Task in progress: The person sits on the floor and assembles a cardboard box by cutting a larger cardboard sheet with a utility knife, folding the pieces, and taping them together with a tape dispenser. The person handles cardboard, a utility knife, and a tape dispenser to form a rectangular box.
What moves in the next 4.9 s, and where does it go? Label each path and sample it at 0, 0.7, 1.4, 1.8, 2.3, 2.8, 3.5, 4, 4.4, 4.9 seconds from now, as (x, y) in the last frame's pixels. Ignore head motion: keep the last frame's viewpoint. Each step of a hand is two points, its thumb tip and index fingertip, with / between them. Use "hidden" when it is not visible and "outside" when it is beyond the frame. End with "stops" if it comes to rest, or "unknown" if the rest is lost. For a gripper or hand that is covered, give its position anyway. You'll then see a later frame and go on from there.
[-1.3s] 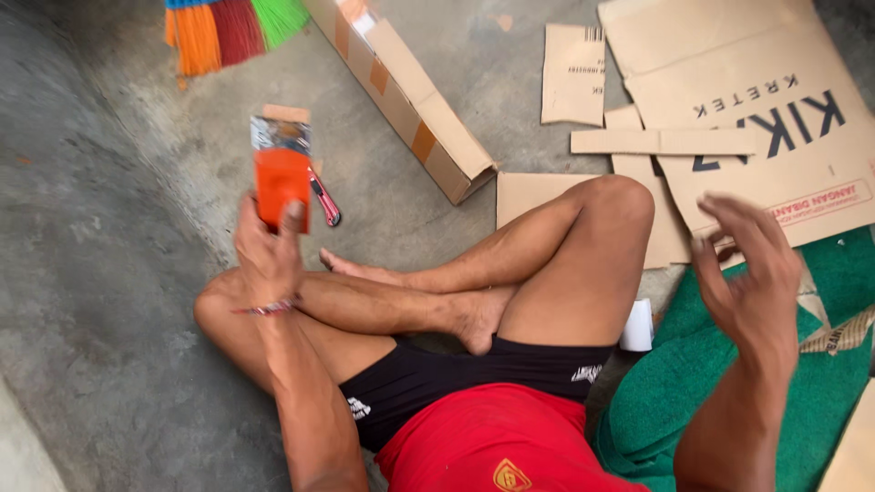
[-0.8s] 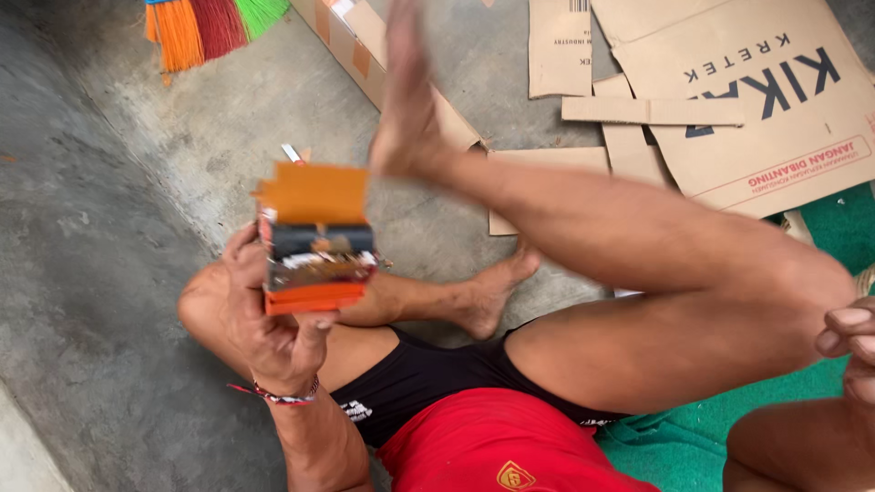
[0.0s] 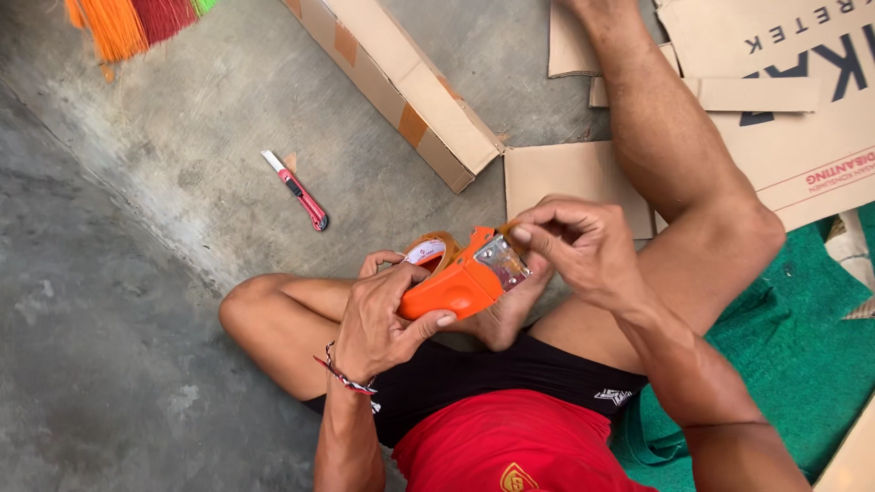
orange tape dispenser: (458, 277) (401, 214) (420, 198) (409, 210) (382, 217) (413, 225) (360, 199) (389, 168) (398, 162) (396, 176)
long taped cardboard box: (380, 68) (380, 68) (380, 68) (373, 60) (393, 73) (377, 53) (377, 53) (377, 53) (377, 53) (364, 50)
left hand: (451, 319)/(427, 287) (399, 221)/(376, 233) (424, 198)/(398, 217) (406, 210)/(390, 229) (376, 223)/(367, 247) (408, 252)/(388, 233) (358, 213)/(342, 214) (384, 178)/(368, 188) (395, 173)/(375, 177) (405, 175)/(377, 186)
right hand: (525, 227)/(521, 228) (508, 104)/(509, 108) (442, 161)/(479, 107) (456, 170)/(483, 107) (466, 173)/(514, 106) (472, 158)/(461, 137) (508, 44)/(507, 38) (472, 85)/(471, 84) (474, 83)/(467, 75) (422, 139)/(453, 85)

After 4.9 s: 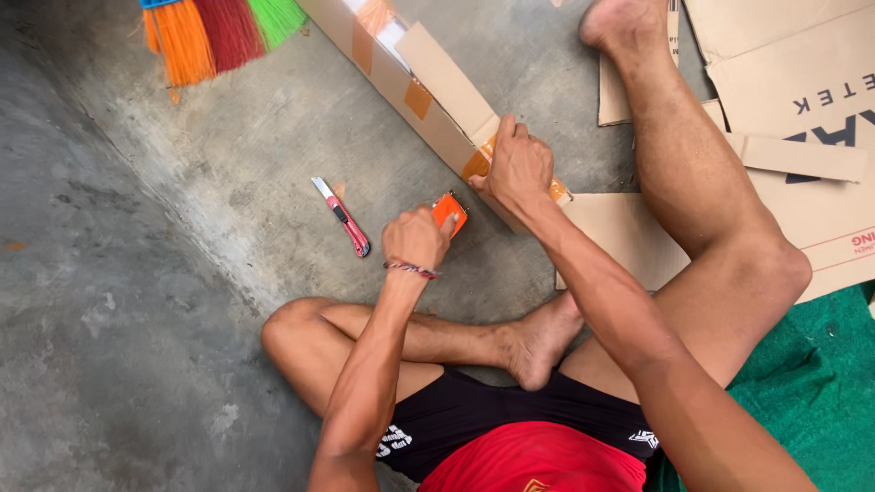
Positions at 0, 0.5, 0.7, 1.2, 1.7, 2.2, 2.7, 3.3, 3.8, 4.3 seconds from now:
orange tape dispenser: (446, 215) (415, 253) (406, 247) (425, 273) (415, 265) (424, 228) (425, 225) (404, 245) (418, 246) (429, 223)
long taped cardboard box: (432, 98) (413, 120) (397, 149) stops
left hand: (455, 215)/(425, 222) (411, 260)/(392, 283) (403, 262)/(388, 279) (423, 297)/(409, 287) (412, 280)/(401, 290) (421, 235)/(415, 259) (422, 231)/(418, 252) (393, 251)/(394, 279) (412, 251)/(408, 275) (424, 224)/(424, 252)
right hand: (472, 180)/(509, 132) (483, 205)/(498, 139) (491, 203)/(487, 136) (459, 213)/(447, 206) (474, 73)/(475, 78) (448, 132)/(449, 132) (445, 125)/(445, 120) (444, 183)/(451, 143) (447, 190)/(448, 143) (422, 186)/(433, 136)

